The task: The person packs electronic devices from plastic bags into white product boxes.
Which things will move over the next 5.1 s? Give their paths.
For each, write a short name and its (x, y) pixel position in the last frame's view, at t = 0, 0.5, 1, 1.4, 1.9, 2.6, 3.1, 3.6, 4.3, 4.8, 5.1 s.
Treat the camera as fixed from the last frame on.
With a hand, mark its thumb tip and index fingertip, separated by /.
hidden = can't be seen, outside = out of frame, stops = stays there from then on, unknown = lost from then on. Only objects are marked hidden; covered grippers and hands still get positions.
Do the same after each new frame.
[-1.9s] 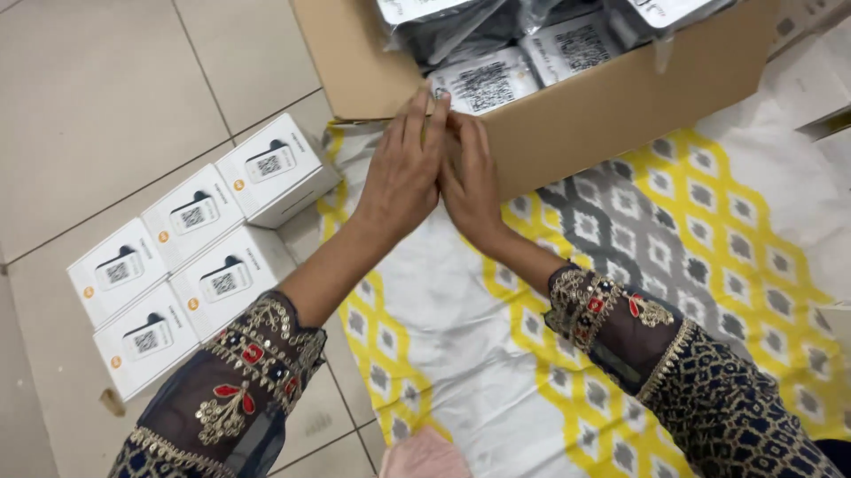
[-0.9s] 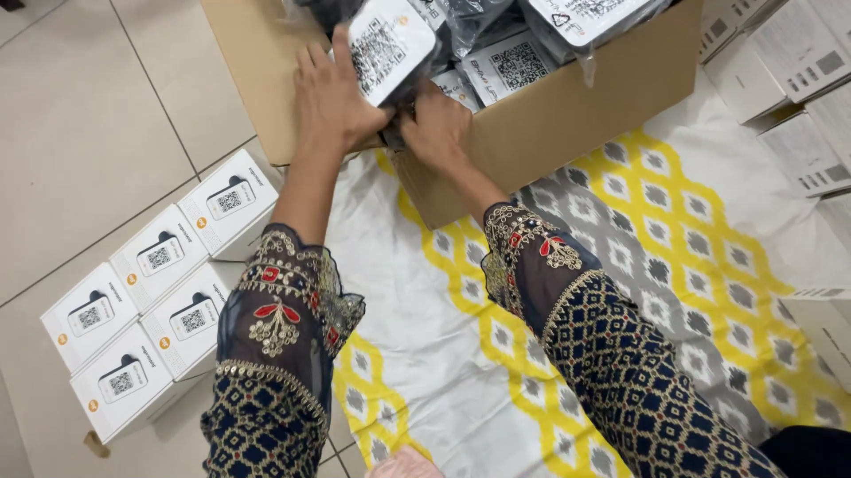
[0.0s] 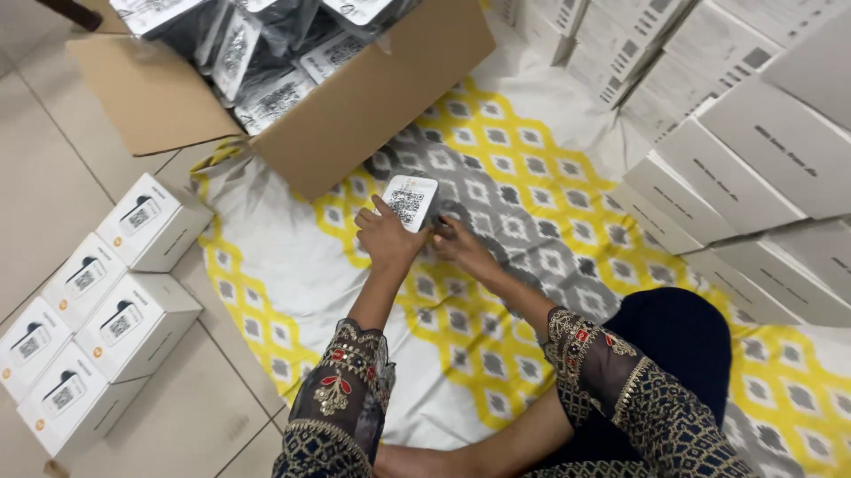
QR-code device in a clear plastic bag: (410, 206) (437, 215) stops
white product box with hinged lid: (804, 66) (804, 66) (728, 23) (626, 52) (502, 186) (487, 235) (512, 260) (497, 257) (494, 267) (491, 270) (486, 275)
left hand: (433, 229)/(374, 199) (655, 77)/(619, 41) outside (693, 20)/(665, 15) (470, 185)/(485, 175) (450, 242)/(475, 243) (490, 303)/(481, 227) (489, 299)/(467, 234) (483, 279)/(446, 240) (469, 289)/(456, 248) (469, 279)/(449, 250)
right hand: (441, 234)/(441, 215) (649, 139)/(702, 80) outside (844, 102)/outside (612, 286)/(683, 167) (508, 290)/(507, 217) (519, 298)/(489, 231) (508, 271)/(480, 238) (501, 269)/(496, 262) (497, 237)/(492, 221) (514, 169)/(494, 135)

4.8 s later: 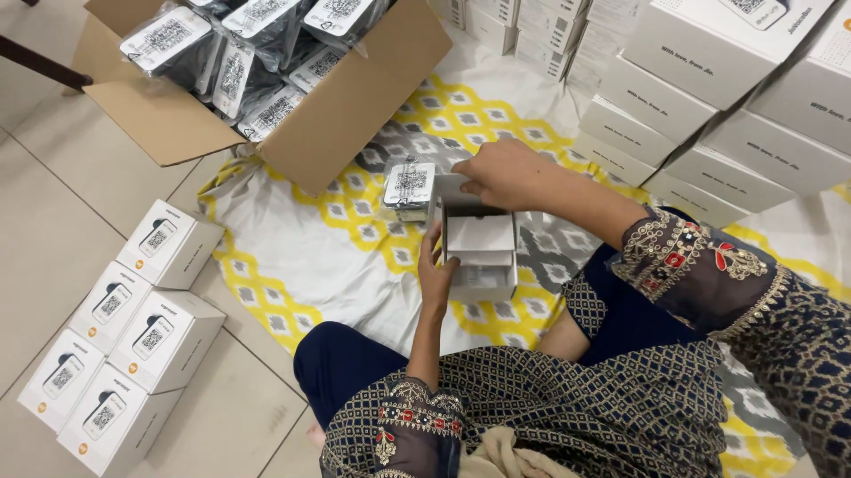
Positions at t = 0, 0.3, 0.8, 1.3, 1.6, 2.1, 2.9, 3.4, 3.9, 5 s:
coiled black cable: hidden (473, 226) (473, 226) (473, 226) (473, 226) (473, 226) (501, 197) (518, 179) (512, 183) (473, 206)
left hand: (455, 257)/(439, 222) (455, 250)/(434, 226) (455, 260)/(441, 231) (455, 262)/(447, 232) (444, 239)/(448, 226) (438, 244)/(435, 228) (489, 295)/(467, 235) (467, 275)/(483, 220) (466, 260)/(473, 214) (470, 269)/(465, 217)
right hand: (469, 192)/(464, 180) (476, 128)/(455, 100) (479, 294)/(467, 250) (470, 299)/(462, 255) (475, 285)/(453, 251) (476, 275)/(452, 237) (473, 234)/(473, 234) (502, 203)/(510, 188) (496, 200)/(508, 191) (470, 223)/(468, 216)

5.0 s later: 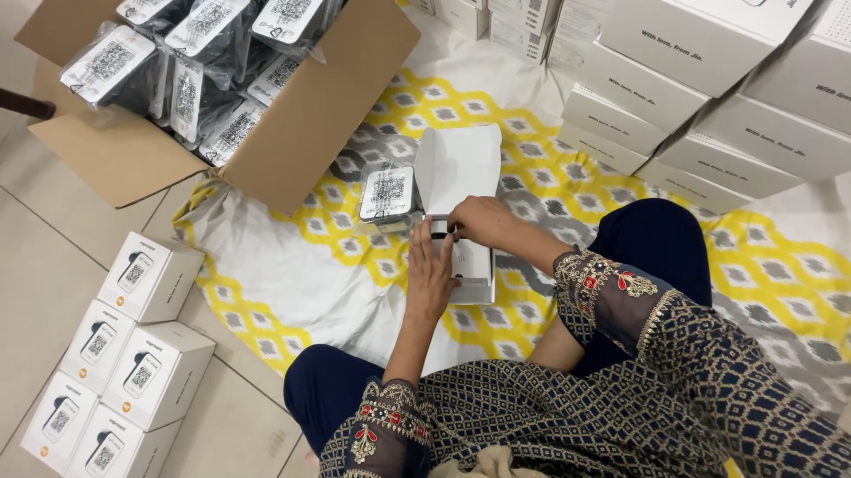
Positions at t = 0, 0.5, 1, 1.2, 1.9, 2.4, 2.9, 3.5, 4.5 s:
QR-code device in a clear plastic bag: (387, 194) (387, 194) (387, 194) (387, 194) (401, 202) (390, 234) (421, 258) (452, 267) (453, 266)
left hand: (461, 283)/(450, 231) (459, 281)/(455, 226) (464, 264)/(450, 215) (458, 251)/(446, 213) (423, 221)/(371, 186) (387, 239)/(369, 229) (409, 258)/(384, 236) (434, 249)/(424, 232) (431, 230)/(422, 237)
right hand: (457, 236)/(454, 228) (474, 278)/(470, 237) (475, 257)/(461, 225) (474, 251)/(462, 227) (476, 250)/(465, 231) (473, 247)/(458, 232) (437, 258)/(422, 209) (460, 257)/(461, 227) (454, 237)/(467, 212)

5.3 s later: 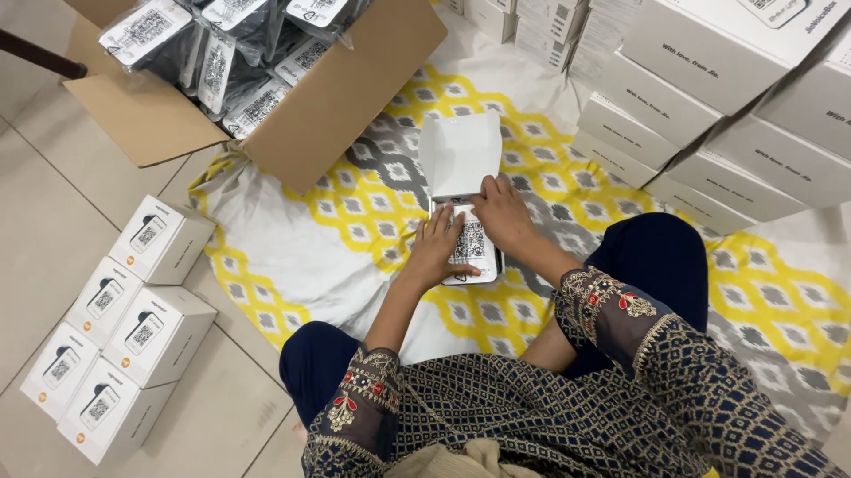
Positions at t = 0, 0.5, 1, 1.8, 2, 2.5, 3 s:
QR-code device in a clear plastic bag: (465, 243) (464, 244) (460, 248) (453, 219) (462, 239) (468, 245) (468, 244)
left hand: (478, 276)/(460, 213) (478, 267)/(457, 207) (468, 246)/(450, 201) (460, 190)/(441, 178) (470, 206)/(453, 189) (471, 225)/(454, 198) (462, 289)/(455, 214)
right hand: (475, 216)/(477, 205) (479, 287)/(464, 204) (490, 296)/(463, 201) (478, 249)/(462, 179) (485, 270)/(471, 200) (476, 270)/(479, 206) (489, 288)/(482, 200)

